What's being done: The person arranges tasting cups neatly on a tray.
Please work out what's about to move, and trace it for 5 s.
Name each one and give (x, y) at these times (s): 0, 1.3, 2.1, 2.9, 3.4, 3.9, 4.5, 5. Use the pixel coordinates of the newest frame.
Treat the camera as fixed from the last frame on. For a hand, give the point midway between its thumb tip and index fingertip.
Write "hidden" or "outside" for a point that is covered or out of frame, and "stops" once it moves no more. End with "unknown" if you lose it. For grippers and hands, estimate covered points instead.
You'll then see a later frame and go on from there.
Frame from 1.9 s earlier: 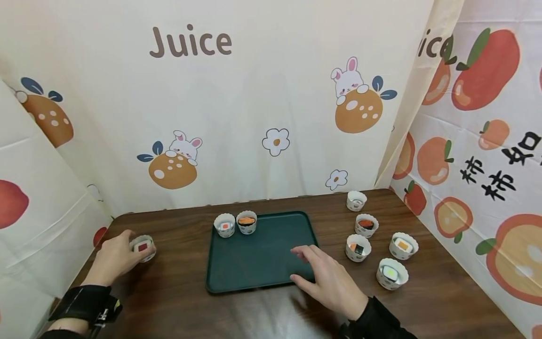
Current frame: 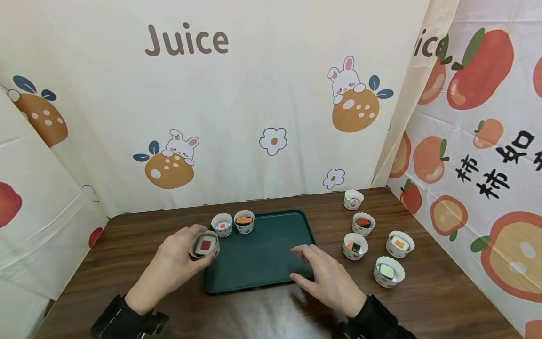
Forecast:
paper cup with dark red-centered sushi roll: (205, 246) (271, 266) (278, 263) (280, 258) (278, 248) (270, 225) (264, 218) (264, 217)
left hand: (208, 247) (277, 266) (273, 267) (270, 265) (260, 255) (234, 238) (224, 232) (225, 233)
right hand: (291, 266) (284, 271) (282, 268) (275, 262) (275, 252) (268, 229) (263, 219) (264, 220)

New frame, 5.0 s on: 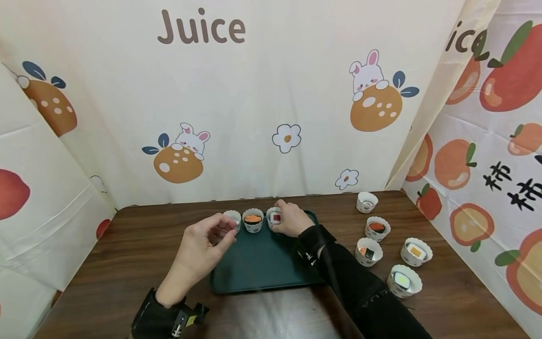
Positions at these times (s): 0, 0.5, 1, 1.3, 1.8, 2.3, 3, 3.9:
paper cup with seaweed-wrapped salmon sushi: (368, 252) (368, 252) (368, 252) (368, 252) (368, 252) (366, 252) (366, 252) (346, 248)
left hand: (235, 234) (236, 234) (239, 237) (243, 238) (245, 241) (246, 240) (246, 241) (260, 245)
right hand: (273, 219) (275, 215) (298, 220) (323, 232) (361, 245) (362, 248) (362, 249) (339, 247)

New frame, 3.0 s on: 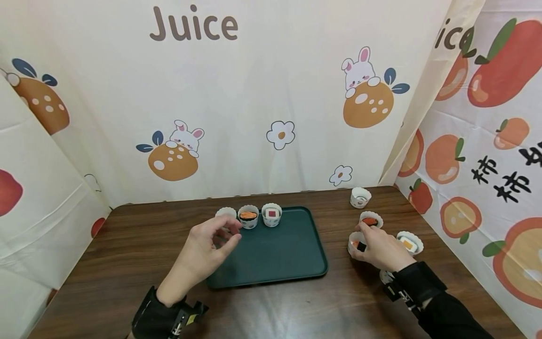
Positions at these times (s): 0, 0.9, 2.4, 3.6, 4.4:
paper cup with seaweed-wrapped salmon sushi: (359, 246) (340, 243) (298, 239) (283, 234) (286, 236)
left hand: (240, 237) (255, 241) (279, 244) (279, 237) (287, 237)
right hand: (355, 243) (333, 241) (284, 238) (290, 241) (290, 243)

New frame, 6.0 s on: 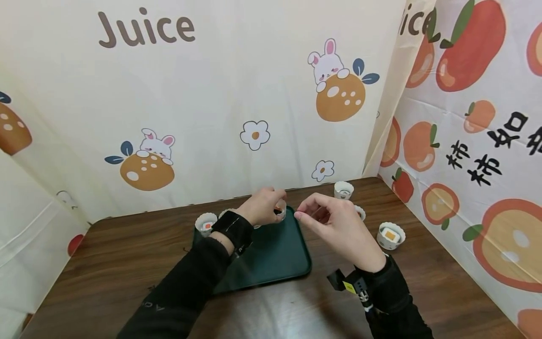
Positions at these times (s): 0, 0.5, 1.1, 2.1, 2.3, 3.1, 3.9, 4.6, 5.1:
left hand: (285, 210) (287, 212) (287, 213) (289, 206) (288, 204) (254, 215) (223, 254) (221, 257) (225, 261)
right hand: (298, 217) (297, 217) (296, 218) (294, 219) (295, 219) (291, 221) (285, 225) (299, 225) (328, 235)

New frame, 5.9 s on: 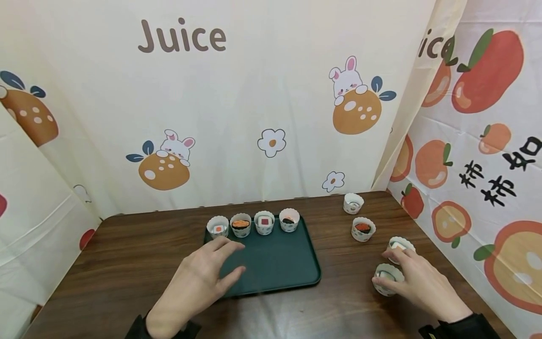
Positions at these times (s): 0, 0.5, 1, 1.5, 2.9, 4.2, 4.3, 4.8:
paper cup with green-centered sushi roll: (388, 280) (389, 279) (385, 278) (361, 262) (274, 255) (266, 251) (265, 252) (256, 254)
left hand: (243, 263) (243, 264) (245, 265) (248, 264) (255, 262) (254, 258) stops
right hand: (379, 270) (382, 273) (381, 274) (354, 264) (266, 259) (265, 254) (265, 254) (263, 257)

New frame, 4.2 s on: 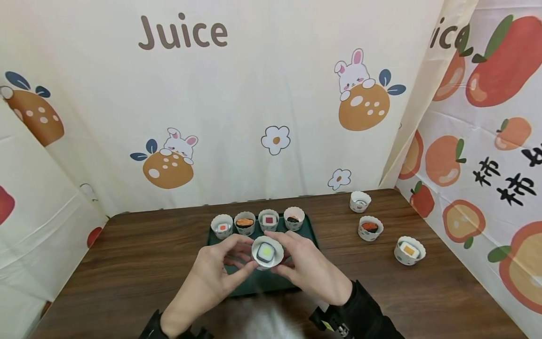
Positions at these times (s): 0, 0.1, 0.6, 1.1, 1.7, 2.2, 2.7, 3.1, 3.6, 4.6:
paper cup with green-centered sushi roll: (268, 252) (267, 253) (258, 255) (254, 260) (254, 264) (248, 263) (227, 256) (222, 253) stops
left hand: (257, 258) (257, 257) (257, 257) (260, 259) (262, 264) (257, 262) (234, 255) (228, 253) stops
right hand: (268, 255) (268, 254) (266, 258) (266, 263) (266, 266) stops

